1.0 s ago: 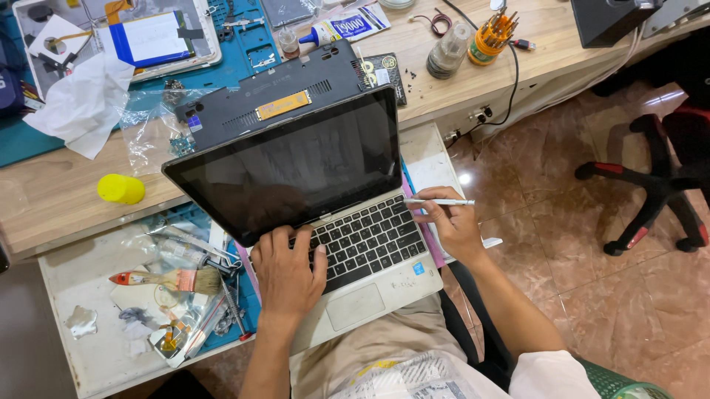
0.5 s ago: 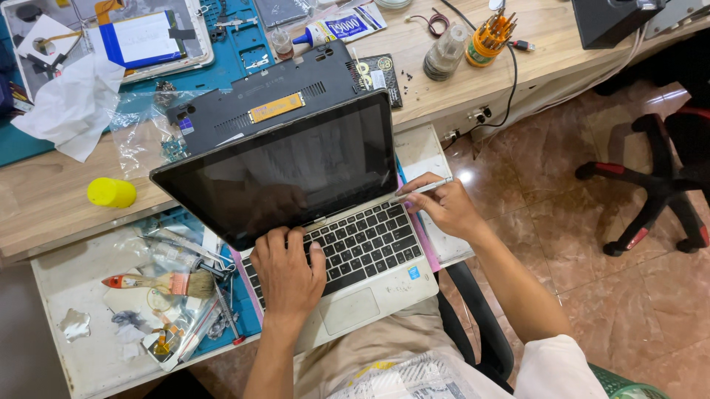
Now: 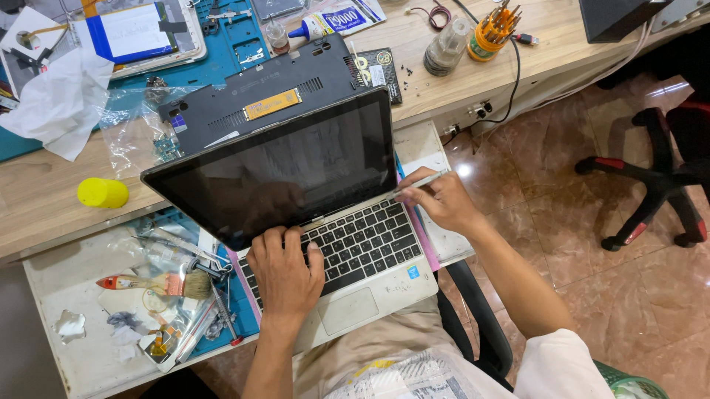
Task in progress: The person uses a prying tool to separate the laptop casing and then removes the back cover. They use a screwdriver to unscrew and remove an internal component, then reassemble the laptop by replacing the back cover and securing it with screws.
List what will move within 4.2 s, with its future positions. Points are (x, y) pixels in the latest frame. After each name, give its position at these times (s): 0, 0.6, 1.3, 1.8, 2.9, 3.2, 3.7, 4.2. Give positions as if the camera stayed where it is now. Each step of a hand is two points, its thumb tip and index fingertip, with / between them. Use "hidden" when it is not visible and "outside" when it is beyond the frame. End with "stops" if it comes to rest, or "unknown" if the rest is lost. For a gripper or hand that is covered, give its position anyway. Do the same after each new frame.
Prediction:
slim silver prying tool: (422, 182) (416, 188) (413, 178) (437, 227) (449, 271) (436, 288) (458, 246) (423, 270)
left hand: (312, 246)/(300, 236) (311, 246)/(300, 236) (312, 245)/(302, 233) (325, 247)/(314, 229) (335, 261)/(318, 237) (382, 277)/(362, 231) (363, 278)/(340, 240) (228, 276)/(199, 254)
right hand: (403, 188)/(399, 185) (398, 193)/(393, 190) (393, 186)/(390, 190) (417, 225)/(406, 220) (432, 256)/(422, 247) (407, 307)/(409, 281) (441, 238)/(439, 221) (417, 245)/(400, 240)

